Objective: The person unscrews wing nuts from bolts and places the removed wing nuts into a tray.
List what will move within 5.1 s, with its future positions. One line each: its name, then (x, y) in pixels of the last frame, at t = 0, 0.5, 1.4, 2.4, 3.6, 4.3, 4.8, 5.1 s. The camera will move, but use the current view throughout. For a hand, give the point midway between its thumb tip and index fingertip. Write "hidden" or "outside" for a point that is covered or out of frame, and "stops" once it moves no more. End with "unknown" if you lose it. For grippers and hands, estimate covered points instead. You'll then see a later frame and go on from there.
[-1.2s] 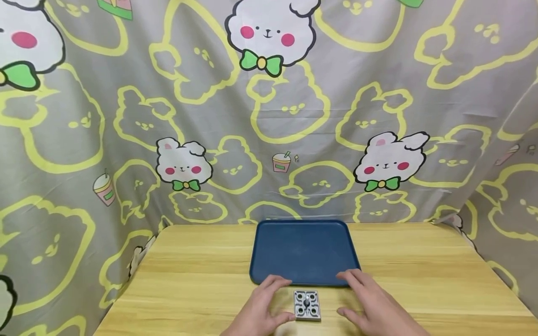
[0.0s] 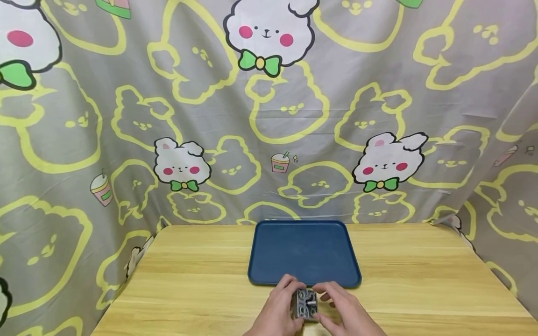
square gray metal plate with bolt: (306, 304) (307, 301) (309, 295) (312, 293) (306, 285) (303, 264) stops
small black wing nut: (309, 302) (314, 300) (315, 295) (319, 296) (312, 290) (309, 266) (310, 269) (307, 270)
left hand: (308, 308) (315, 305) (314, 297) (317, 296) (309, 287) (306, 268) (307, 271) (304, 272)
right hand: (312, 306) (314, 299) (317, 296) (317, 297) (312, 293) (312, 259) (308, 265) (306, 268)

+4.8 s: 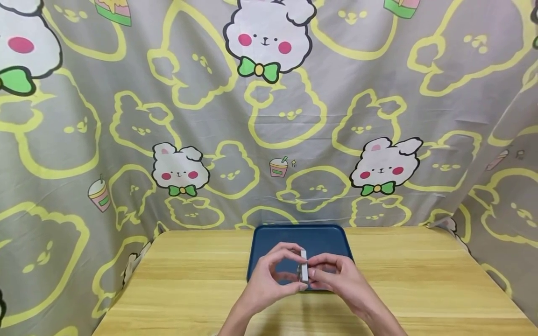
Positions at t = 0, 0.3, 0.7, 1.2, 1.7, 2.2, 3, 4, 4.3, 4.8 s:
left hand: (307, 274) (304, 275) (302, 273) (298, 271) (297, 272) (305, 278) (302, 274) stops
right hand: (307, 268) (306, 271) (305, 277) (304, 286) (308, 268) (307, 271) (305, 277) (306, 266) (303, 270) (303, 274)

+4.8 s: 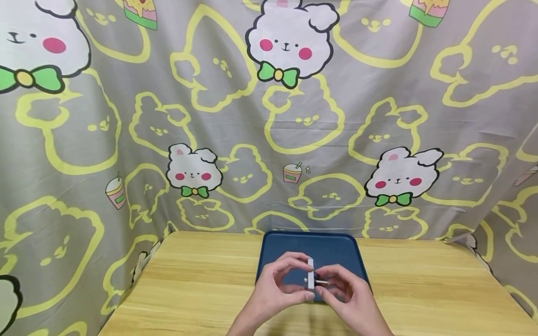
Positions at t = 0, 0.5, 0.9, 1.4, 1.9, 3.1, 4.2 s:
right hand: (316, 283) (317, 288) (318, 292) (321, 274) (319, 279) (315, 295) (319, 277)

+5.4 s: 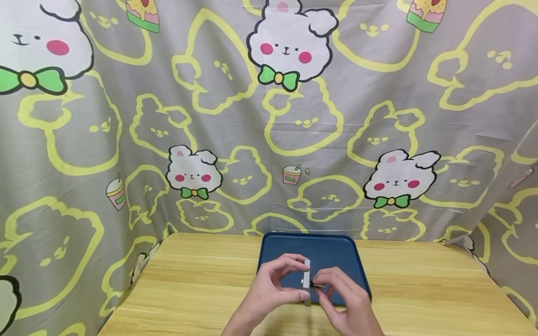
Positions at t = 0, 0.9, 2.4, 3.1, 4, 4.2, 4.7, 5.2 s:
left hand: (309, 280) (308, 280) (315, 286) (311, 283) (312, 284) (315, 287) (318, 292) (315, 287)
right hand: (314, 291) (318, 280) (316, 286) (316, 300) (322, 274) (320, 279) (320, 284) (317, 289)

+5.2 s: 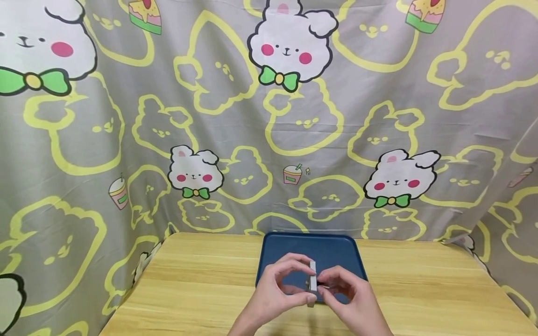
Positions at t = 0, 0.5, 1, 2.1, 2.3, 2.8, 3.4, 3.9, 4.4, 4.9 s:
right hand: (318, 287) (316, 298) (315, 297) (319, 282) (319, 284) (317, 286) (315, 299) (314, 291) (320, 276) (319, 282)

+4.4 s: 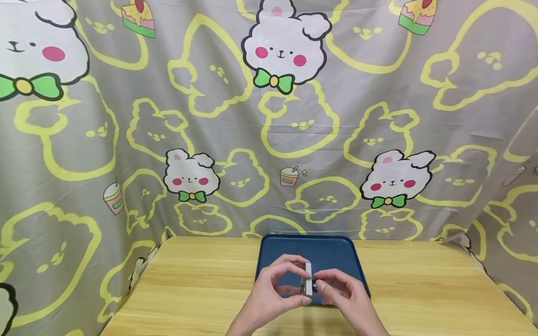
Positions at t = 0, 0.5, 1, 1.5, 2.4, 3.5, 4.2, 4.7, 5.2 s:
right hand: (317, 278) (316, 284) (314, 290) (312, 300) (317, 277) (316, 287) (314, 293) (314, 302) (312, 302)

